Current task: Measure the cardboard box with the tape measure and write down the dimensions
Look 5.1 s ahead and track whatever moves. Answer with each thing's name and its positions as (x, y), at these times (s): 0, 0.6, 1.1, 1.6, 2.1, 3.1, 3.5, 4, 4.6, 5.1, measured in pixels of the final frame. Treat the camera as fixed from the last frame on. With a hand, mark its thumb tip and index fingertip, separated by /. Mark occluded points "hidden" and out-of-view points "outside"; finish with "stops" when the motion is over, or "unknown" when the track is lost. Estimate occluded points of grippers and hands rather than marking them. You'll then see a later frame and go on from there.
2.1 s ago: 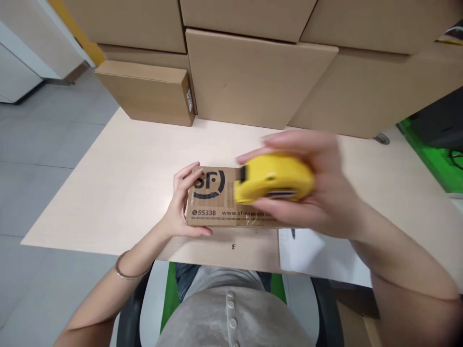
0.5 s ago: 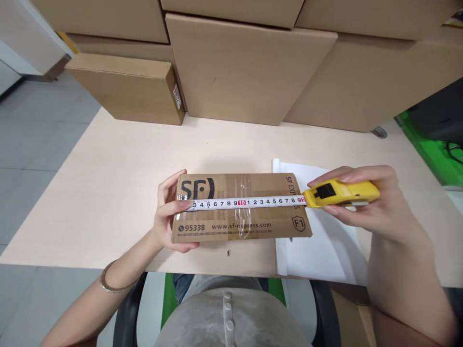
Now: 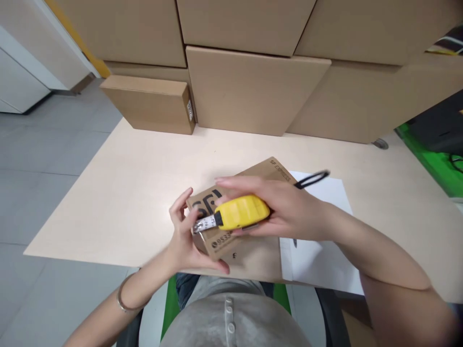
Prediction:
SF Express cardboard box with yellow tape: (245, 210) (257, 227) (256, 238) (256, 233) (256, 233) (229, 222) (236, 223) stops
yellow tape measure: (242, 212) (271, 174) (243, 174) (318, 186) (314, 181) (239, 197) stops
black pen: (295, 240) (295, 240) (295, 240) (295, 240) (295, 240) (295, 240) (295, 240) (302, 210) (337, 242) (336, 248)
left hand: (224, 276)/(196, 208) (235, 243)/(216, 181) (239, 215)/(236, 166) (237, 215)/(246, 183) (236, 213)/(247, 184) (198, 197)/(198, 183) (205, 210)/(207, 189) (203, 208)/(206, 193) stops
right hand: (237, 233)/(215, 195) (255, 185)/(262, 162) (232, 189)/(234, 160) (296, 200)/(311, 174) (296, 194)/(308, 173) (230, 196)/(235, 183) (279, 193)/(296, 205) (296, 218)/(297, 233) (288, 235)/(304, 237) (288, 237)/(303, 241)

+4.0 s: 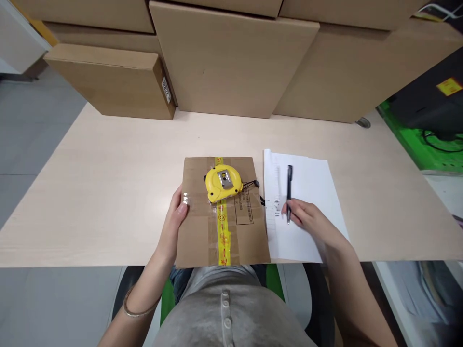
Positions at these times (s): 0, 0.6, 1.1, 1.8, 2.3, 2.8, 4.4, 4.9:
black pen: (289, 192) (323, 220) (322, 226) (323, 228) (323, 229) (323, 230) (323, 229) (293, 192)
right hand: (284, 201)/(285, 215) (276, 218)/(292, 218) (276, 220)/(291, 222) (278, 221)/(292, 223) (278, 222)/(293, 224) (279, 222)/(293, 224) (277, 222)/(292, 226) (287, 195)/(301, 215)

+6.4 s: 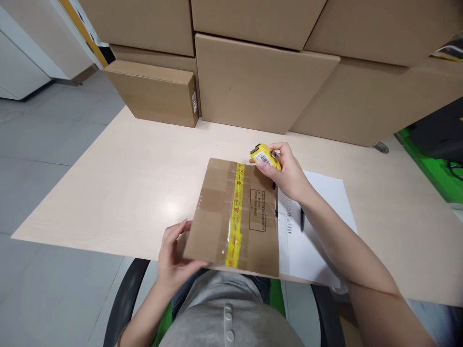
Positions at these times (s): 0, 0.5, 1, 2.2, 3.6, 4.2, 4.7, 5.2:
SF Express cardboard box with yellow tape: (236, 215) (241, 188) (243, 198) (243, 201) (244, 208) (249, 208) (255, 209) (262, 209)
yellow tape measure: (265, 158) (347, 195) (329, 226) (266, 173) (211, 166) (327, 175) (360, 215) (307, 187)
left hand: (206, 258)/(184, 224) (185, 168)/(198, 163) (211, 179)/(214, 162) (207, 183)/(216, 170) (206, 181)/(208, 163) unknown
right hand: (254, 163)/(266, 153) (297, 211)/(352, 156) (306, 231)/(322, 207) (255, 184)/(247, 168) (207, 177)/(196, 161) (311, 165)/(314, 174) (353, 209)/(336, 209) (283, 206)/(292, 161)

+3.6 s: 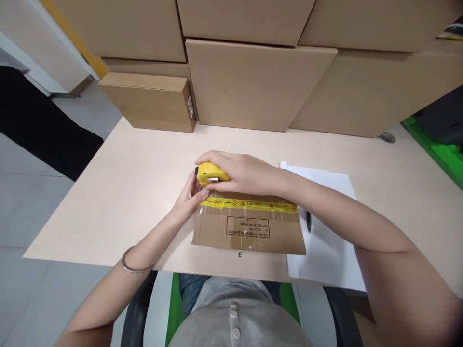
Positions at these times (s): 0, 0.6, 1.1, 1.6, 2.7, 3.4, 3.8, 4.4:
SF Express cardboard box with yellow tape: (248, 214) (253, 215) (259, 216) (266, 215) (264, 212) (266, 212) (260, 221) (265, 234)
yellow tape measure: (212, 173) (331, 175) (371, 217) (314, 198) (372, 202) (308, 191) (232, 206) (279, 166)
right hand: (208, 186)/(196, 170) (315, 166)/(318, 174) (362, 212)/(344, 210) (288, 216)/(294, 171) (349, 212)/(351, 189) (295, 209)/(282, 179) (231, 216)/(201, 199) (266, 176)/(260, 146)

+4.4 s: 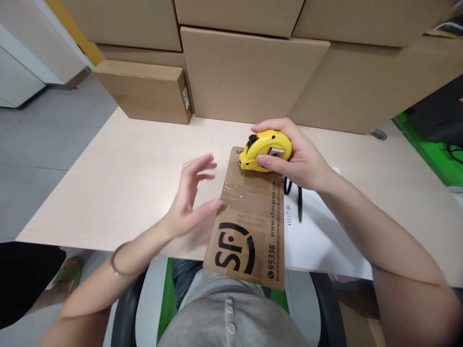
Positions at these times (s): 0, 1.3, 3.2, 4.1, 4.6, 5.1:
SF Express cardboard box with yellow tape: (250, 216) (258, 212) hidden (240, 203) stops
yellow tape measure: (265, 151) (310, 157) (229, 193) (244, 194) stops
black pen: (300, 203) (300, 203) (300, 203) (302, 198) (323, 197) (316, 210)
white paper pad: (323, 225) (323, 225) (323, 225) (323, 225) (303, 196) (305, 205)
left hand: (219, 208)/(213, 160) (229, 188)/(245, 164) unknown
right hand: (252, 160)/(248, 132) (294, 170)/(290, 148) (210, 189)/(216, 183) (297, 200)/(309, 213) (285, 197)/(296, 201) (276, 220)/(287, 218)

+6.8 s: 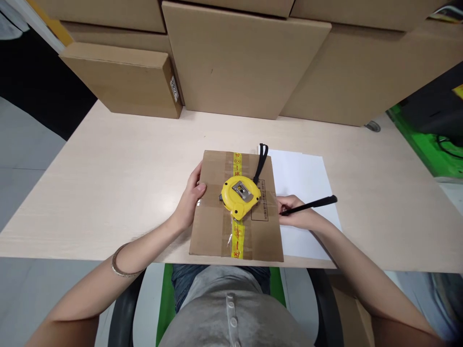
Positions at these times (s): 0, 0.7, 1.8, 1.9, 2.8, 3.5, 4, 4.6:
yellow tape measure: (241, 196) (241, 196) (269, 139) (271, 132) (328, 213) (198, 158) (253, 169) (312, 175)
black pen: (309, 205) (281, 189) (281, 192) (281, 192) hidden hidden hidden hidden
left hand: (205, 180)/(209, 162) (206, 183)/(209, 163) (190, 202)/(191, 167) (191, 256)/(185, 187) (195, 182)/(195, 148) (195, 189)/(200, 158) (195, 192)/(201, 161) (194, 192)/(206, 169)
right hand: (269, 220)/(284, 216) (277, 190)/(292, 204) (252, 169)/(251, 152) (256, 152)/(254, 139) (308, 226)/(306, 208) (193, 175)/(181, 145) (244, 185)/(236, 164) (298, 187)/(302, 167)

